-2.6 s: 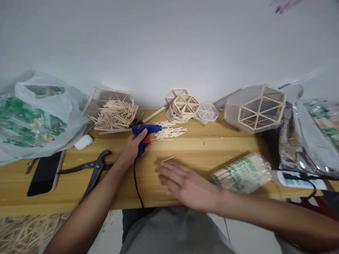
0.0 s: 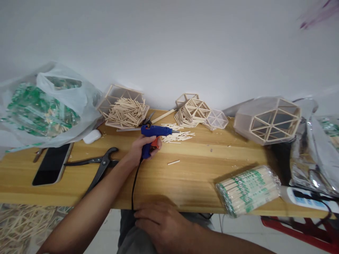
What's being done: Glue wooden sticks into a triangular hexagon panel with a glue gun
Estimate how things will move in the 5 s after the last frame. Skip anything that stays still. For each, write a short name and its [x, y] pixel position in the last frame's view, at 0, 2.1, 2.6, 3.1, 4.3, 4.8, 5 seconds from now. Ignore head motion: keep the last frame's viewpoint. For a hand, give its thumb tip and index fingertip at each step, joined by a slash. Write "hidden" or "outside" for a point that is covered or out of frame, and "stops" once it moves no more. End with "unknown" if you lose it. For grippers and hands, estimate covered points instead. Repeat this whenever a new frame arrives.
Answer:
blue hot glue gun: [153, 134] [154, 133] [154, 133] [154, 134] [154, 134] [140, 141] [124, 132]
left hand: [157, 136]/[158, 145] [159, 137]/[158, 143] [160, 137]/[159, 144] [160, 138]/[159, 143] [157, 139]/[158, 144] [148, 154]/[149, 162] [134, 147]/[132, 155]
right hand: [143, 226]/[135, 223] [125, 246]/[123, 240] [201, 146]/[197, 143] [183, 163]/[181, 166] [130, 231]/[124, 221] [149, 175]/[150, 163] [151, 177]/[149, 168]

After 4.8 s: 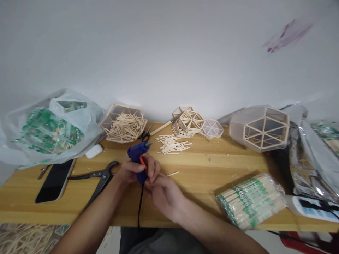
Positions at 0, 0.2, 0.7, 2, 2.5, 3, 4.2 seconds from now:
blue hot glue gun: [138, 155] [123, 147] [109, 140] [88, 151] [90, 154] [90, 158] [112, 175]
left hand: [145, 167]/[146, 174] [131, 161]/[130, 168] [112, 152]/[113, 159] [100, 163]/[101, 176] [105, 164]/[104, 175] [107, 166]/[109, 177] [129, 176]/[126, 183]
right hand: [147, 188]/[148, 176] [149, 189]/[147, 180] [178, 172]/[172, 169] unknown

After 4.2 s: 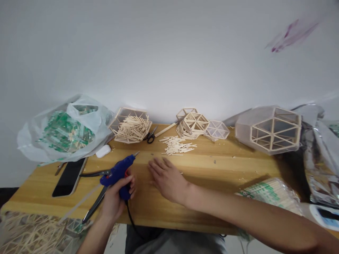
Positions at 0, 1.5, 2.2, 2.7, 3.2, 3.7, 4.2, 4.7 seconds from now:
blue hot glue gun: [119, 173] [121, 181] [120, 181] [123, 181] [196, 168] [202, 167] stops
small black-handled scissors: [151, 136] [151, 136] [151, 136] [151, 136] [151, 136] [152, 135] [155, 151] [160, 177]
left hand: [134, 175]/[131, 181] [135, 180]/[133, 184] [135, 181]/[133, 184] [138, 181]/[134, 181] [195, 193]/[189, 164] [153, 148]/[153, 140] [144, 156]/[146, 160] [154, 180]/[156, 189]
right hand: [148, 181]/[148, 166] [147, 177]/[145, 164] [145, 177]/[145, 162] [147, 177]/[146, 167] [191, 173]/[187, 171] [202, 173]/[198, 172] [207, 183]/[201, 179] [163, 185]/[161, 176]

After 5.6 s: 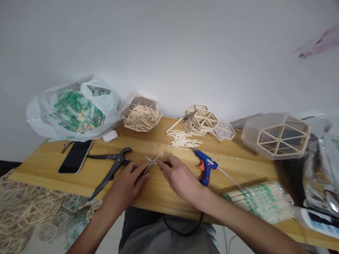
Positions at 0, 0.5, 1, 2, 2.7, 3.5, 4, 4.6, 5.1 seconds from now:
small black-handled scissors: [153, 163] [150, 161] [149, 163] [148, 164] [147, 163] [146, 154] [144, 162] [146, 153] [147, 159]
left hand: [145, 172]/[149, 163] [139, 172]/[145, 164] [128, 178]/[147, 165] [129, 175]/[148, 164] [128, 175]/[147, 163] [127, 171]/[146, 159] [123, 177]/[145, 163] [130, 167]/[147, 156] [131, 167]/[148, 157]
right hand: [166, 170]/[157, 162] [164, 166]/[160, 168] [168, 167]/[157, 161] [164, 165]/[156, 162] [164, 165]/[156, 161] [162, 161]/[155, 158] [160, 167]/[153, 164] [163, 160]/[155, 157] [162, 161]/[154, 158]

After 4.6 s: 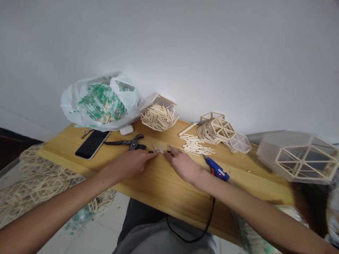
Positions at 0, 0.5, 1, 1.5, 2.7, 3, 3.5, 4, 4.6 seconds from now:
small black-handled scissors: [159, 152] [159, 158] [159, 152] [159, 153] [161, 163] [161, 159] [187, 156] [206, 144] [203, 154]
left hand: [141, 163]/[158, 155] [143, 163]/[158, 156] [141, 162]/[157, 153] [145, 160]/[159, 153] [160, 171]/[156, 168] [159, 165]/[155, 162] [179, 166]/[181, 160] [201, 143]/[202, 141] [199, 149]/[200, 142]
right hand: [174, 162]/[165, 157] [173, 163]/[164, 158] [170, 160]/[164, 157] [172, 160]/[165, 155] [164, 173]/[164, 178] [176, 166]/[172, 169] [190, 157]/[188, 163] [213, 143]/[205, 144] [208, 151]/[204, 147]

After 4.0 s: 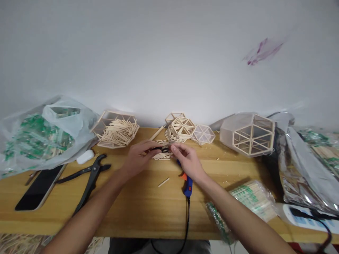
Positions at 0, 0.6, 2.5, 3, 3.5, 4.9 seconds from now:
small black-handled scissors: [166, 149] [166, 159] [166, 159] [163, 161] [168, 156] [169, 158]
right hand: [169, 147]/[167, 148] [167, 157]/[167, 152] [166, 159]/[166, 157] [166, 159]/[164, 159] [169, 152]/[173, 155] [168, 154]/[171, 158]

